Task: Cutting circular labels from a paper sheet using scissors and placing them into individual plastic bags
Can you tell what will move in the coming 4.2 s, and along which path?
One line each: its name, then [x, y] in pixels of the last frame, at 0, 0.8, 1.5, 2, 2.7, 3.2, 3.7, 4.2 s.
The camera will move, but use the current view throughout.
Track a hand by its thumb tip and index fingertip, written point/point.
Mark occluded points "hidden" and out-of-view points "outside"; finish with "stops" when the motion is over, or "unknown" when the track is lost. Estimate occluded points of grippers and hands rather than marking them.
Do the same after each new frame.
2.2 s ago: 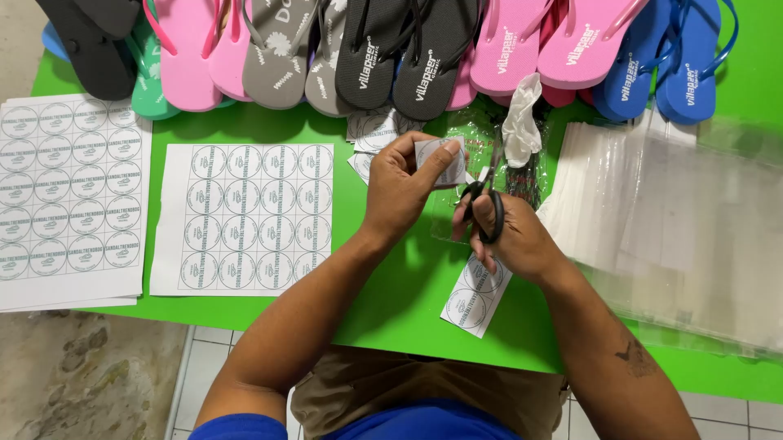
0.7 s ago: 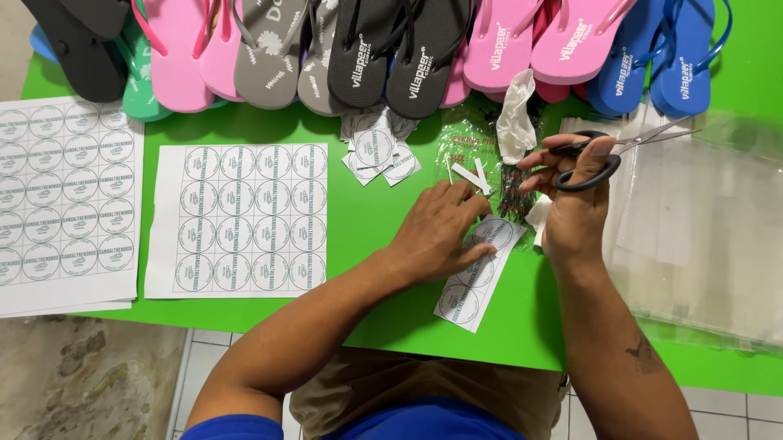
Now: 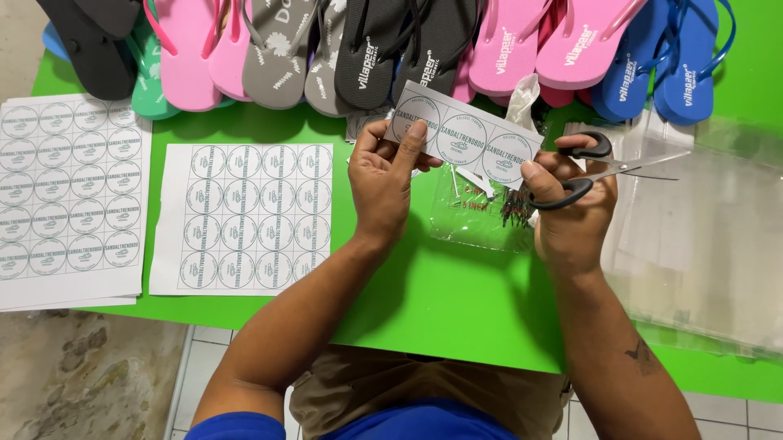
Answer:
black-handled scissors: [602, 172] [609, 163] [476, 205] stops
strip of printed paper labels: [462, 138] [470, 155] [433, 129] [448, 142] stops
left hand: [421, 129]/[410, 132] [481, 172]/[474, 177] [448, 144]/[439, 135] [461, 157]/[459, 161] [463, 153]/[462, 155] stops
right hand: [529, 161]/[563, 144] [544, 151]/[580, 139] [463, 207]/[455, 236] [460, 208]/[456, 238] [460, 205]/[455, 239] [459, 203]/[456, 239] [460, 204]/[460, 239] [456, 206]/[463, 241]

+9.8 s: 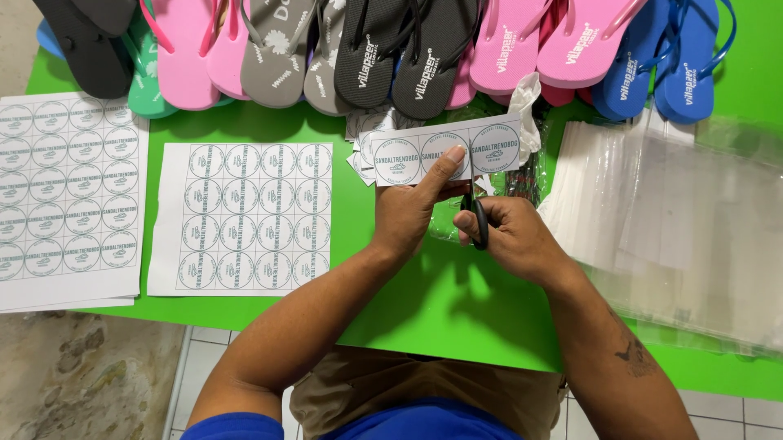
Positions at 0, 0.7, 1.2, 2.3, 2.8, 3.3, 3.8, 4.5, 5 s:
left hand: [467, 151]/[459, 154] [467, 152]/[459, 152] [465, 153]/[458, 158] [465, 168]/[451, 159] stops

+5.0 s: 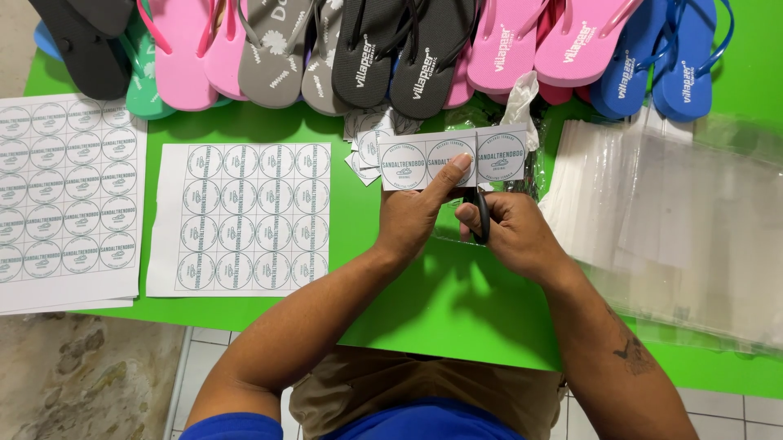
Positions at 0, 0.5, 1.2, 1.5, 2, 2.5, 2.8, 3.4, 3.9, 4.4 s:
black-handled scissors: [478, 198] [478, 197] [477, 197] [481, 198] [482, 198] [471, 200] [485, 191] [620, 159] [609, 159] [573, 166]
strip of printed paper labels: [451, 159] [451, 159] [451, 159] [453, 163] [453, 163] [424, 139] [382, 114] [434, 147] [471, 266] [471, 266]
square printed paper label: hidden hidden hidden hidden hidden [491, 153] [450, 115] [541, 132] [547, 130] [488, 158]
left hand: [464, 163]/[449, 149] [463, 163]/[448, 152] [463, 165]/[450, 154] [470, 162]/[456, 147] [469, 164]/[456, 150] [466, 153]/[458, 150] [427, 127]/[412, 131] [462, 173]/[466, 174] [490, 198]/[448, 192] [468, 174]/[460, 175]
right hand: [454, 201]/[464, 236] [453, 201]/[464, 236] [454, 202]/[463, 234] [454, 198]/[467, 235] [455, 197]/[467, 236] [449, 208]/[462, 241] [466, 208]/[462, 230] [554, 148]/[605, 148] [540, 153]/[583, 149] [513, 163]/[547, 152]

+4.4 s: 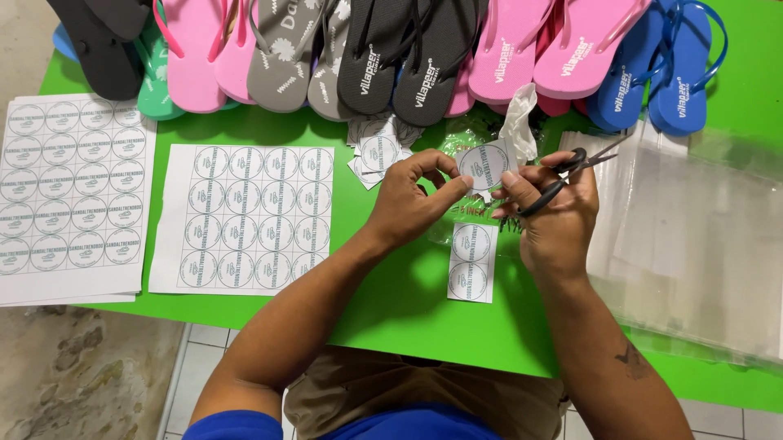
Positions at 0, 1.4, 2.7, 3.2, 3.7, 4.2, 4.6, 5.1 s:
black-handled scissors: [568, 175] [471, 210] stops
square printed paper label: [486, 165] [451, 140] [457, 145] [457, 145] [454, 144] stops
left hand: [467, 180]/[459, 181] [452, 153]/[445, 165] stops
right hand: [510, 170]/[543, 161] [459, 210]/[452, 242] [459, 207]/[455, 244] [459, 207]/[456, 246] [457, 207]/[456, 249] stops

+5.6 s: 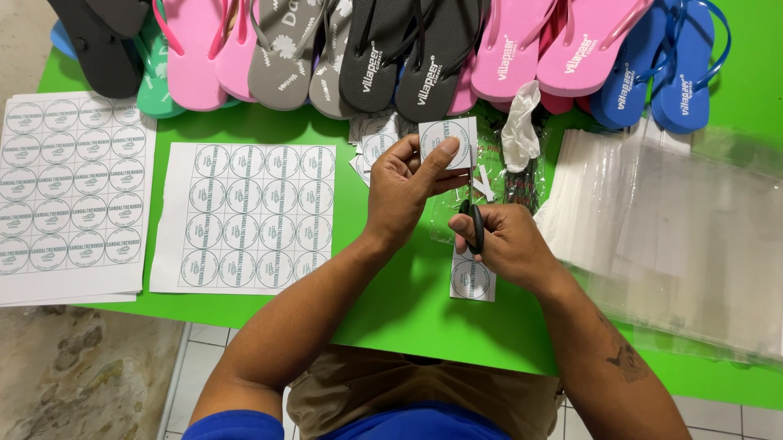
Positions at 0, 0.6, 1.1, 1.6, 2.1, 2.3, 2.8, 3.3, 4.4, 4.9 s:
square printed paper label: [447, 144] [446, 152] [445, 153] [444, 152] [442, 155] [441, 156] [443, 161] stops

